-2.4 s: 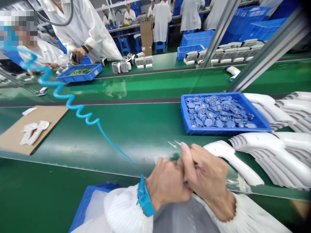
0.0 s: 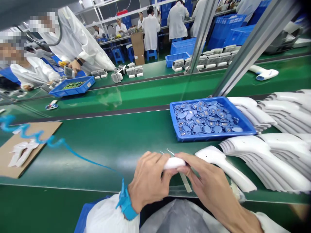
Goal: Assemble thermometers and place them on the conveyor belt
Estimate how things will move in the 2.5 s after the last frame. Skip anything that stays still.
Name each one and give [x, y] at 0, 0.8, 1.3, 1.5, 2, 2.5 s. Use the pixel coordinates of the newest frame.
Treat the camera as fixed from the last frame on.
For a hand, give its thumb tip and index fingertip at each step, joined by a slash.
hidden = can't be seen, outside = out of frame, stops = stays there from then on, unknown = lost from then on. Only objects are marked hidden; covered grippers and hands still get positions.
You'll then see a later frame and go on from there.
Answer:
white thermometer body: [173, 163] [158, 178] [160, 177] [166, 179] [131, 103] [140, 93]
round blue cap: hidden [134, 173] [143, 158] [152, 166] hidden hidden
left hand: [175, 170]/[173, 167] [143, 155]/[146, 166] [155, 153]/[150, 160] [169, 182]/[159, 168] [120, 97]/[120, 105] [136, 121]/[133, 121]
right hand: [185, 168]/[179, 160] [170, 172]/[169, 188] [163, 184]/[160, 180] [170, 186]/[165, 176] [170, 158]/[172, 150] [191, 171]/[187, 170]

